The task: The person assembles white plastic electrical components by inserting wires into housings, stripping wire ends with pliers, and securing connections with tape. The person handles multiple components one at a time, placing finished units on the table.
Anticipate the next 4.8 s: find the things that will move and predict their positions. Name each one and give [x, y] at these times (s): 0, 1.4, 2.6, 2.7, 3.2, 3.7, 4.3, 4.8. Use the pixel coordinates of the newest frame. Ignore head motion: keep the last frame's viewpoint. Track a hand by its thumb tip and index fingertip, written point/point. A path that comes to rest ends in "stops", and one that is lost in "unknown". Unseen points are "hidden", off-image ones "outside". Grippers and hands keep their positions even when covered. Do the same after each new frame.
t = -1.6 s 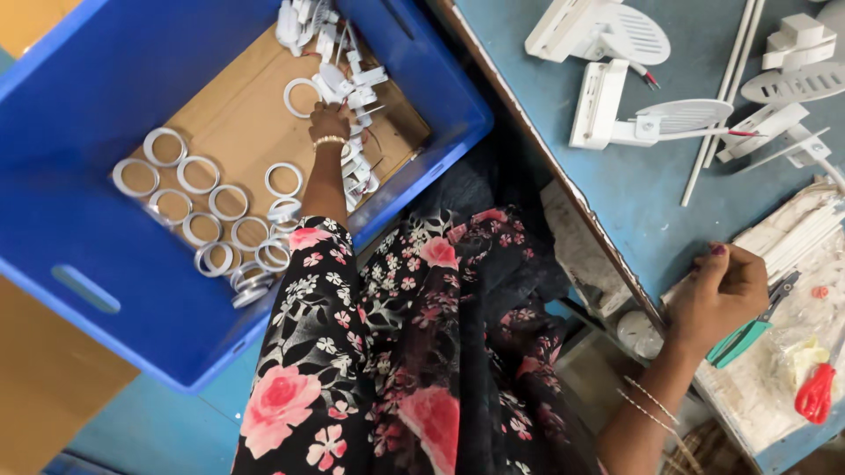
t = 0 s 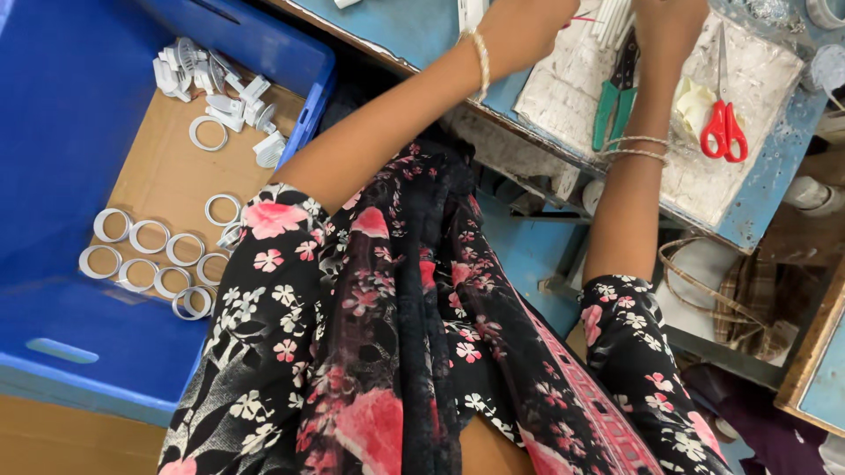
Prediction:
white slotted light fixture with wires: [473, 21] hidden outside outside outside [495, 30] [482, 36] [480, 35]
thin white sleeve tube: hidden outside outside outside outside [593, 2] [577, 20] [563, 35]
left hand: [561, 19]/[562, 14] outside/[568, 11] [569, 7]/[571, 12] [569, 7]/[570, 14] [573, 10]/[571, 6] outside outside outside

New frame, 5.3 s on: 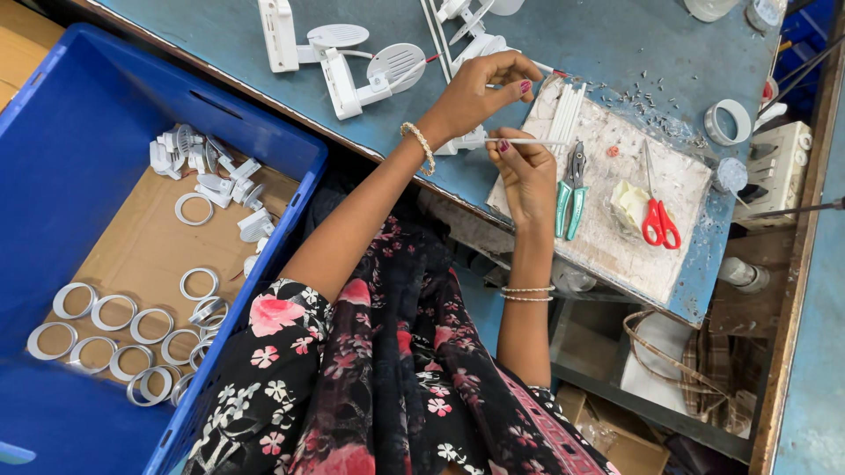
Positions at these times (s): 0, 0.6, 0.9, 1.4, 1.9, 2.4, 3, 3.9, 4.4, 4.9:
white slotted light fixture with wires: [459, 136] [462, 138] [462, 142] [463, 140] [465, 138] [465, 143] [452, 78] stops
white slotted light fixture with wires: hidden hidden hidden hidden hidden hidden hidden [274, 218] [269, 224] [239, 179]
thin white sleeve tube: [528, 141] [529, 135] [518, 144] [521, 143] [519, 142] [511, 146] [504, 132] [484, 128] [477, 121] [487, 107]
left hand: [527, 89]/[535, 79] [525, 94]/[535, 90] [522, 95]/[532, 93] [521, 98]/[532, 98] [522, 98]/[532, 101] [522, 102]/[533, 103] [249, 190]/[242, 180] [277, 230]/[264, 202] [270, 223]/[253, 215] [215, 187]/[213, 178]
right hand: [502, 142]/[501, 128] [501, 138]/[500, 140] [490, 146]/[490, 142] [501, 138]/[496, 143] [506, 138]/[501, 134] [499, 142]/[496, 140] [485, 135]/[493, 127] [474, 131]/[474, 131] [469, 129]/[466, 126] [459, 162]/[447, 157]

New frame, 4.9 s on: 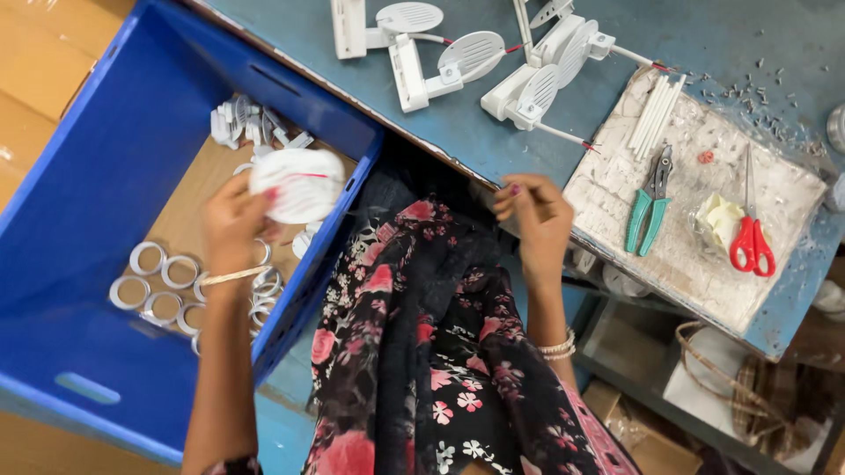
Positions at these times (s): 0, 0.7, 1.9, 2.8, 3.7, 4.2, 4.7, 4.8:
white slotted light fixture with wires: [297, 185] [553, 165] [542, 157] [544, 156] [545, 155] [533, 150] [542, 141] [546, 146]
thin white sleeve tube: hidden hidden [659, 80] [732, 91] [704, 99] [669, 117] [644, 117] [651, 113]
left hand: [275, 193]/[273, 183] [538, 155]/[523, 146] [611, 108]/[616, 104] [607, 109]/[614, 113] [600, 107]/[611, 108] [608, 114]/[624, 87] [605, 97]/[635, 70] [605, 104]/[622, 88]
right hand: [523, 183]/[510, 175] [590, 186]/[595, 179] [652, 105]/[667, 115] [676, 106]/[671, 96] [646, 104]/[641, 101] [611, 123]/[609, 115] [585, 123]/[598, 122] [594, 114]/[610, 119]

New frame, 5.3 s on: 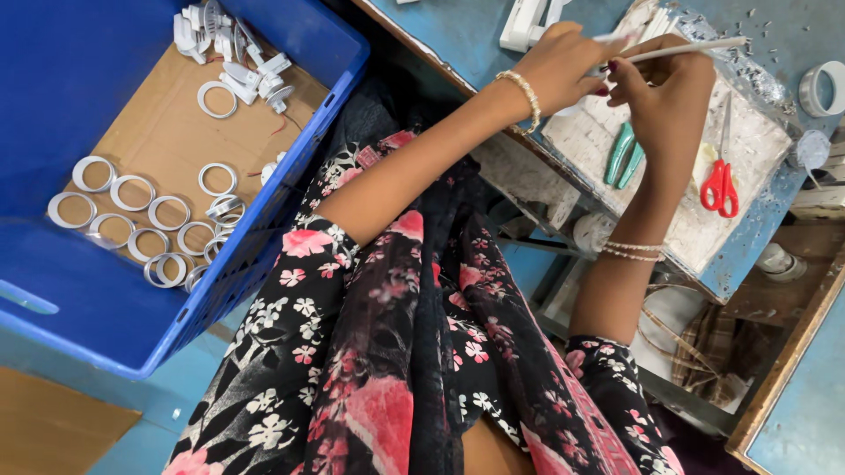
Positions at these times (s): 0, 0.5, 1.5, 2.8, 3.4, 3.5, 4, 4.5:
white slotted light fixture with wires: [570, 90] [581, 91] [577, 92] [577, 92] [583, 68] [580, 66] [555, 10] outside
white slotted light fixture with wires: hidden hidden hidden hidden hidden hidden [243, 174] [295, 164]
thin white sleeve tube: [684, 49] [677, 65] [655, 64] [641, 63] [623, 48] [621, 35] outside outside
left hand: [603, 89]/[626, 40] [610, 91]/[652, 10] [613, 91]/[648, 14] [609, 97]/[644, 25] [592, 80]/[636, 5] [594, 70]/[638, 4] [337, 55]/[343, 44] [295, 175]/[277, 154]
right hand: [620, 67]/[622, 64] [621, 64]/[631, 62] [620, 59]/[627, 67] [623, 66]/[624, 55] [575, 93]/[611, 57] [554, 105]/[606, 61] [568, 45]/outside [596, 97]/[632, 52]

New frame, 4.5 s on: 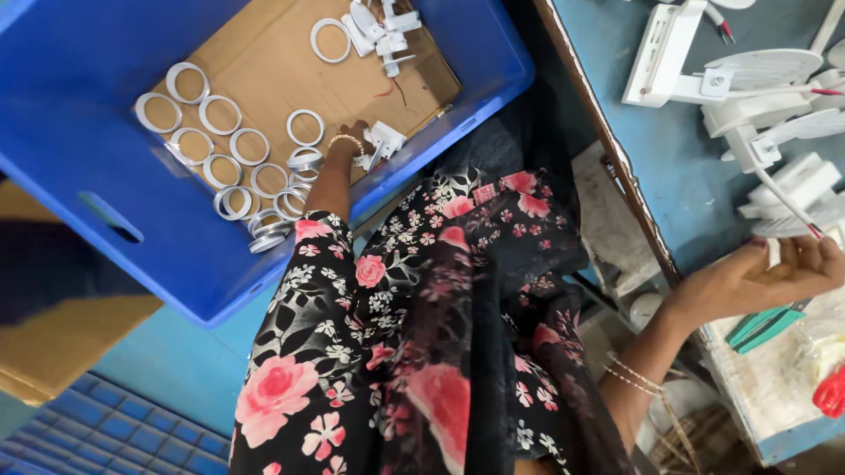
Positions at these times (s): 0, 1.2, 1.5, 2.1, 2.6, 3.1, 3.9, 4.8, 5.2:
white slotted light fixture with wires: [380, 141] [706, 295] [734, 274] [709, 196] [707, 234] [708, 214] [714, 230] [721, 223] [734, 235]
left hand: [378, 153]/[366, 123] [668, 270]/[756, 253] [675, 229]/[794, 227] [760, 247]/[824, 212] [800, 225]/[792, 222] [795, 235]/[799, 231] [802, 236]/[801, 235] [799, 237]/[803, 228] [797, 244]/[794, 236]
right hand: [752, 259]/[821, 246] [762, 282]/[740, 257] [799, 253]/[784, 242] [801, 249]/[810, 245] outside [765, 194]/[781, 211] outside [838, 236]/[844, 236] [827, 236]/[828, 233]

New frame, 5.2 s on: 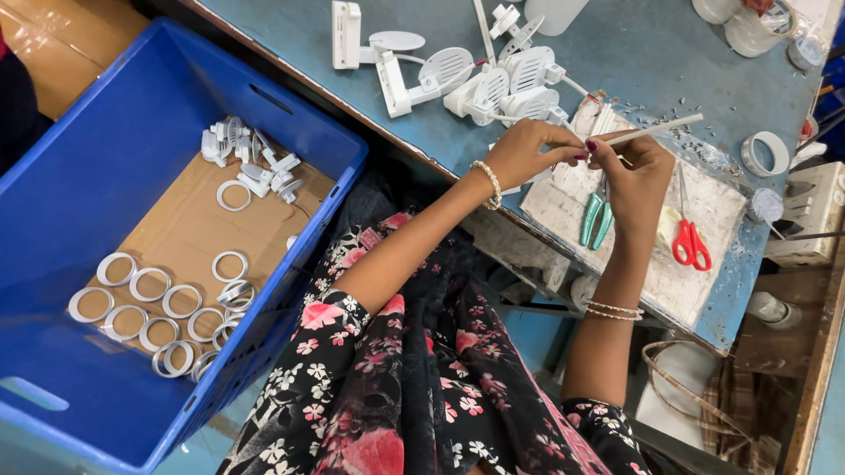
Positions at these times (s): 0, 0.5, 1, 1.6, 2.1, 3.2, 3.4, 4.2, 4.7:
white slotted light fixture with wires: [519, 169] [534, 167] [548, 165] [556, 165] [556, 162] [556, 160] [553, 158] [555, 153] [535, 157]
thin white sleeve tube: [647, 131] [633, 146] [594, 147] [584, 155] [593, 156] [590, 149] [590, 151] [581, 149] [568, 158]
left hand: [580, 157]/[581, 153] [568, 152]/[587, 132] [557, 188]/[588, 121] [564, 181]/[591, 132] [568, 175]/[594, 134] [567, 177]/[593, 123] [567, 175]/[591, 123] [571, 160]/[604, 109] [571, 161]/[572, 148]
right hand: [594, 142]/[597, 140] [592, 149]/[590, 142] [576, 158]/[569, 158] [567, 164]/[566, 168] [572, 161]/[569, 166] [591, 151]/[589, 150] [582, 148]/[587, 154] [576, 149]/[580, 151] [588, 157]/[586, 154]

